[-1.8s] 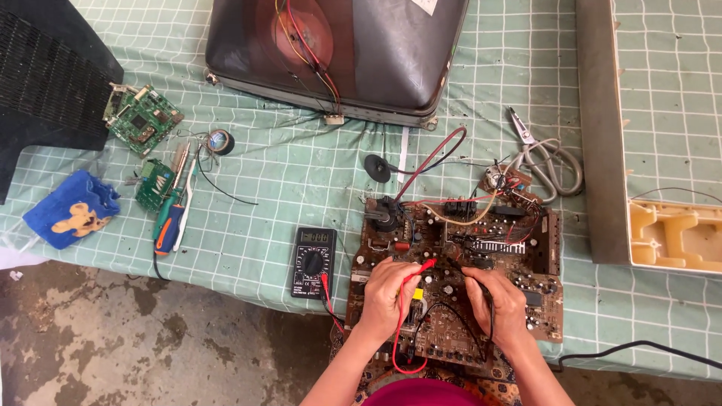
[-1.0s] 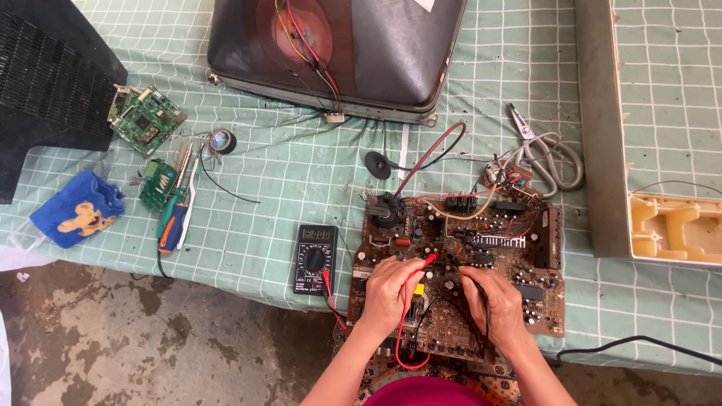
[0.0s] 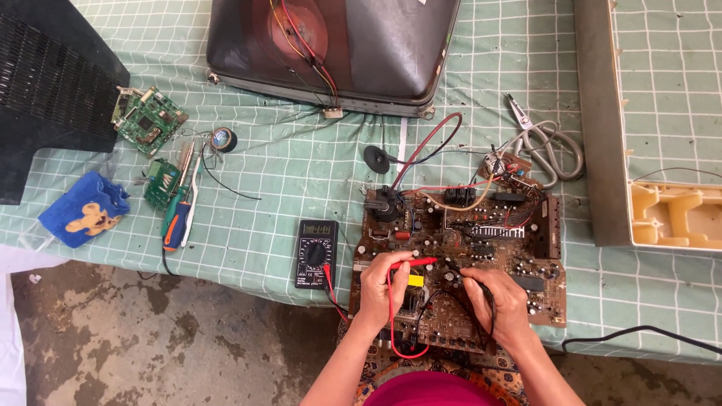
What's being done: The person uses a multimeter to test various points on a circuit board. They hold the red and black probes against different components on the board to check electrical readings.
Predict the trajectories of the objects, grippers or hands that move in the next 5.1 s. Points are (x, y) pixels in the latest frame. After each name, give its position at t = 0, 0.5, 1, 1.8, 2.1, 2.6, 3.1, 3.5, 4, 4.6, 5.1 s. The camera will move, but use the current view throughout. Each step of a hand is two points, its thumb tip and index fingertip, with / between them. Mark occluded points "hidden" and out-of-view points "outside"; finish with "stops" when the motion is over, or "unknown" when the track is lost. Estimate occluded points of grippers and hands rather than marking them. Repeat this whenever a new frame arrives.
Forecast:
red multimeter probe: (417, 262) (418, 261) (414, 261) (419, 263) (420, 265) (422, 265) (426, 269) (430, 271) stops
black multimeter probe: (466, 275) (464, 277) (463, 278) (463, 278) (462, 278) (464, 277) (484, 271) (477, 270) stops
left hand: (409, 266)/(410, 255) (416, 266)/(417, 254) (409, 265)/(410, 248) (421, 271)/(421, 259) (421, 273)/(421, 263) (424, 273)/(424, 264) (426, 276)/(424, 269) (433, 278)/(433, 268) stops
right hand: (467, 280)/(465, 271) (461, 280)/(460, 271) (459, 281)/(458, 272) (459, 283)/(458, 274) (460, 284)/(458, 273) (462, 282)/(460, 270) (491, 273)/(493, 267) (483, 275)/(485, 268) stops

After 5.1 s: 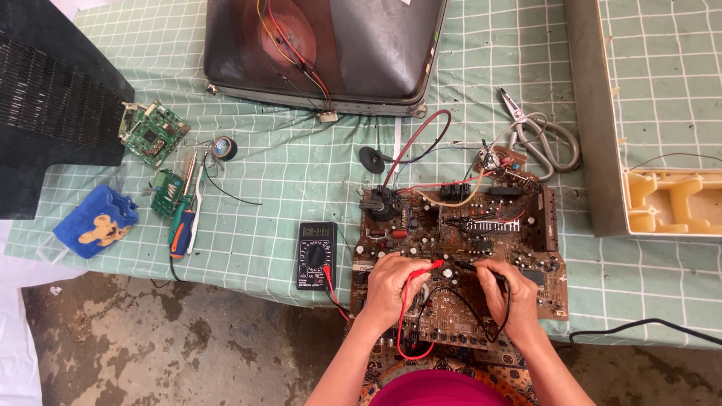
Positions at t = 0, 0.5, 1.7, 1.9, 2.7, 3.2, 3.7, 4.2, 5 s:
red multimeter probe: (428, 268) (435, 274) (434, 274) (435, 274) (436, 281) (427, 273) (460, 296) (466, 294) (468, 293)
black multimeter probe: (474, 267) (482, 271) (473, 276) (475, 276) (478, 280) (503, 282) (505, 287) stops
left hand: (430, 275)/(430, 266) (438, 283)/(439, 271) (435, 284)/(436, 272) (434, 284)/(435, 271) (438, 290)/(442, 280) (430, 281)/(429, 271) (464, 300)/(464, 294) (469, 299)/(471, 292) (470, 297)/(471, 291)
right hand: (480, 272)/(480, 264) (486, 277)/(487, 267) (480, 284)/(479, 277) (483, 283)/(482, 279) (489, 285)/(487, 280) (515, 289)/(514, 286) stops

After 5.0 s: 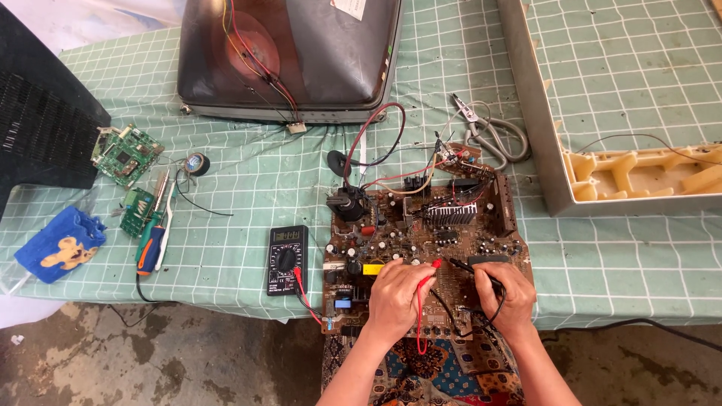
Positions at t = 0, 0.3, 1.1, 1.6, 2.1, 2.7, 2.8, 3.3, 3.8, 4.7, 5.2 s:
red multimeter probe: (431, 273) (431, 272) (431, 270) (432, 273) (432, 272) (432, 272) (433, 271) (443, 274) (442, 272) (442, 273) (376, 328)
left hand: (433, 277)/(433, 269) (434, 275)/(434, 269) (432, 273)/(431, 268) (434, 274)/(434, 270) (434, 275)/(433, 270) (435, 275)/(433, 268) (434, 274)/(434, 268) (445, 279)/(446, 273) (447, 280)/(446, 273) (446, 280)/(446, 271) (377, 338)/(374, 324)

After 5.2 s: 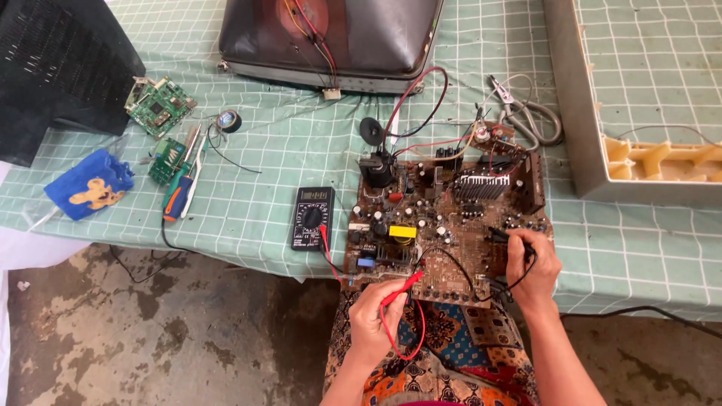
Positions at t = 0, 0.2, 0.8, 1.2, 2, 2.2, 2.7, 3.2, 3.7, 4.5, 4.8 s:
red multimeter probe: (405, 286) (396, 294) (406, 300) (410, 298) (411, 292) (399, 290) (379, 294) (386, 296) (388, 295) (427, 315) (435, 315)
black multimeter probe: (505, 237) (506, 245) (452, 297) (451, 296) (451, 294) (451, 293) (447, 292) (427, 294) (425, 292) (442, 316) (448, 317)
left hand: (405, 297)/(404, 282) (398, 303)/(396, 288) (409, 308)/(407, 294) (412, 307)/(411, 292) (412, 304)/(413, 289) (400, 299)/(399, 285) (381, 303)/(377, 288) (389, 306)/(385, 292) (389, 306)/(386, 292) (430, 325)/(431, 319) (441, 336)/(440, 328)
right hand: (515, 237)/(513, 233) (518, 254)/(519, 251) (455, 309)/(457, 301) (451, 311)/(453, 303) (452, 310)/(454, 302) (453, 311)/(454, 303) (451, 308)/(454, 300) (430, 305)/(430, 300) (427, 303)/(427, 298) (436, 321)/(433, 304) (443, 325)/(434, 304)

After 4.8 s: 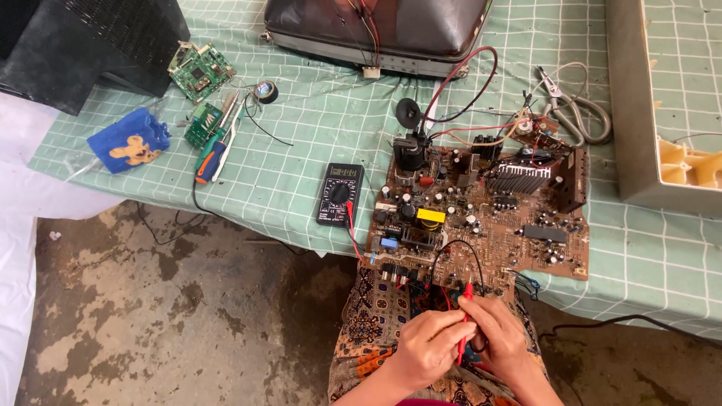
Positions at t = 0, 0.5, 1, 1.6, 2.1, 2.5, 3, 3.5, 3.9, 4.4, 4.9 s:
red multimeter probe: (466, 310) (449, 306) (438, 287) (445, 286) (448, 286) (450, 285) stops
black multimeter probe: (475, 316) (471, 308) (487, 286) (493, 290) stops
left hand: (470, 332)/(471, 323) (450, 313)/(448, 312) (436, 300)/(433, 290) (446, 293)/(443, 283) (450, 292)/(446, 283) (450, 291)/(448, 282) (453, 292)/(451, 283) stops
right hand: (468, 323)/(462, 300) (463, 312)/(466, 295) (495, 300)/(507, 280) (500, 305)/(515, 287) (497, 304)/(505, 288) (500, 304)/(508, 287) (500, 303)/(505, 287) (497, 304)/(500, 288) stops

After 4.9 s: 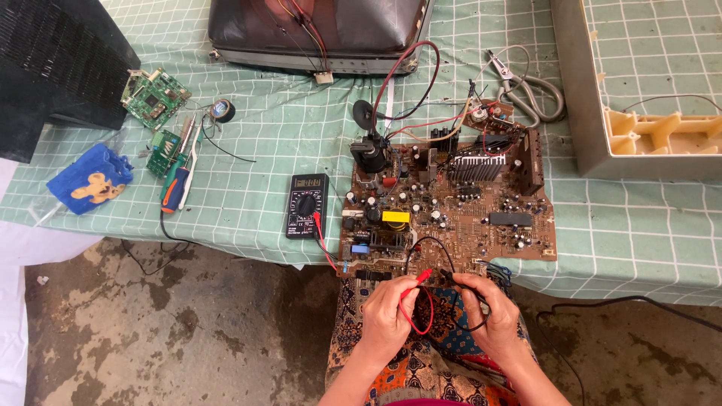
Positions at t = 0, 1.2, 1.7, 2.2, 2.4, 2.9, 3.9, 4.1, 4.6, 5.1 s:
red multimeter probe: (416, 282) (417, 281) (436, 271) (439, 269) (438, 268) (438, 270) (435, 260) (435, 260) (452, 292) (519, 337)
black multimeter probe: (456, 280) (456, 282) (485, 273) (480, 269) (479, 268) (478, 268) (479, 262) (475, 261) (477, 288) (488, 288)
left hand: (419, 290)/(415, 281) (418, 287)/(415, 279) (438, 275)/(437, 268) (440, 273)/(439, 267) (439, 273)/(438, 268) (438, 275)/(438, 268) (434, 265)/(433, 255) (436, 265)/(435, 256) (450, 308)/(453, 306) (459, 352)/(453, 338)
right hand: (464, 291)/(463, 278) (467, 294)/(466, 280) (494, 284)/(493, 275) (488, 279)/(488, 272) (488, 278)/(487, 271) (485, 280)/(485, 272) (484, 274)/(484, 264) (481, 271)/(480, 263) (475, 296)/(471, 283) (501, 320)/(510, 314)

